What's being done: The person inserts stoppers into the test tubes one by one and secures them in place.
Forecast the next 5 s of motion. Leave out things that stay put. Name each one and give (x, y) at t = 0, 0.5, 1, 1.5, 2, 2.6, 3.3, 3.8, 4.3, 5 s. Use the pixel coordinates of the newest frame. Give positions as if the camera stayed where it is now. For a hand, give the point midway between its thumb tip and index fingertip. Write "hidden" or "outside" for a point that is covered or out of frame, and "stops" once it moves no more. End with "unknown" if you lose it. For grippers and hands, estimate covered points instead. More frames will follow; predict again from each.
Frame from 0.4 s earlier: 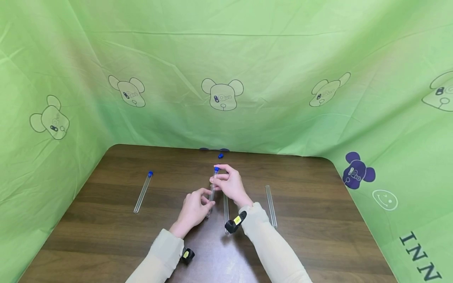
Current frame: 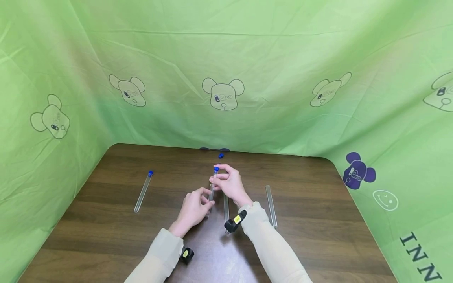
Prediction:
clear glass test tube: (212, 193) (212, 194) (211, 194) (210, 193) (208, 193) (205, 192) (201, 191) (194, 192) (185, 192) (175, 193)
blue stopper: (217, 169) (216, 170) (216, 170) (215, 169) (213, 169) (209, 168) (205, 168) (197, 168) (188, 168) (177, 169)
left hand: (225, 198) (225, 198) (224, 198) (223, 197) (221, 196) (218, 195) (214, 195) (207, 195) (198, 196) (188, 197)
right hand: (224, 172) (224, 173) (224, 173) (224, 171) (227, 171) (228, 171) (233, 169) (235, 168) (238, 166) (241, 164)

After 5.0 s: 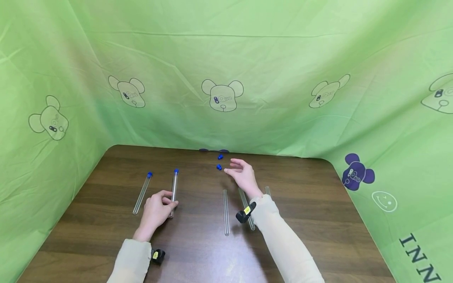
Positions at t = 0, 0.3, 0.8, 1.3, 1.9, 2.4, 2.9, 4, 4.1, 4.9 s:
clear glass test tube: (174, 194) (169, 194) (163, 193) (160, 195) stops
blue stopper: (176, 171) (172, 170) (166, 170) (163, 172) (163, 178) stops
left hand: (188, 198) (183, 197) (176, 194) (172, 197) (170, 201) (168, 202) (168, 201) (169, 193) (170, 192) (179, 190)

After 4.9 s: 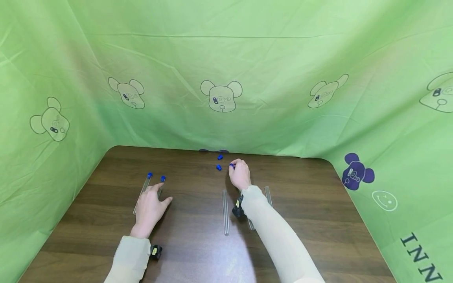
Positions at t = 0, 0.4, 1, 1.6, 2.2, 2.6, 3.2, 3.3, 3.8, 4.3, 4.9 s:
left hand: (179, 191) (183, 189) (188, 188) (196, 188) (210, 192) (217, 194) (230, 200) (232, 200) (238, 205) stops

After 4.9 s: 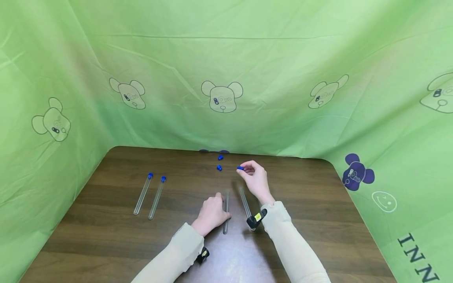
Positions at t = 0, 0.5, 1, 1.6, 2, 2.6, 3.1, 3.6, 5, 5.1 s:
clear glass test tube: (226, 211) (225, 210) (224, 206) (221, 202) stops
blue stopper: (240, 167) (240, 168) (241, 169) (241, 169) (240, 168) (239, 166) (237, 164) (232, 166) (224, 173) (224, 173)
left hand: (238, 208) (237, 208) (236, 204) (234, 200) stops
right hand: (251, 168) (251, 169) (253, 169) (252, 169) (251, 168) (250, 166) (248, 163) (243, 162) (235, 169) (235, 169)

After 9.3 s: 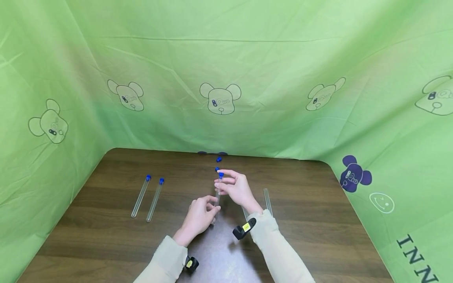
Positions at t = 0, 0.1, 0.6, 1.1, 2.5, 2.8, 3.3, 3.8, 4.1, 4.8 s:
clear glass test tube: (217, 200) (217, 200) (217, 200) (217, 200) (214, 200) (213, 200) (211, 199) (207, 198) (204, 196) (193, 195)
blue stopper: (221, 175) (221, 175) (221, 175) (222, 175) (220, 175) (219, 175) (217, 174) (212, 173) (207, 172) (195, 169)
left hand: (231, 204) (231, 204) (231, 204) (230, 203) (228, 202) (227, 202) (225, 201) (221, 199) (218, 198) (207, 197)

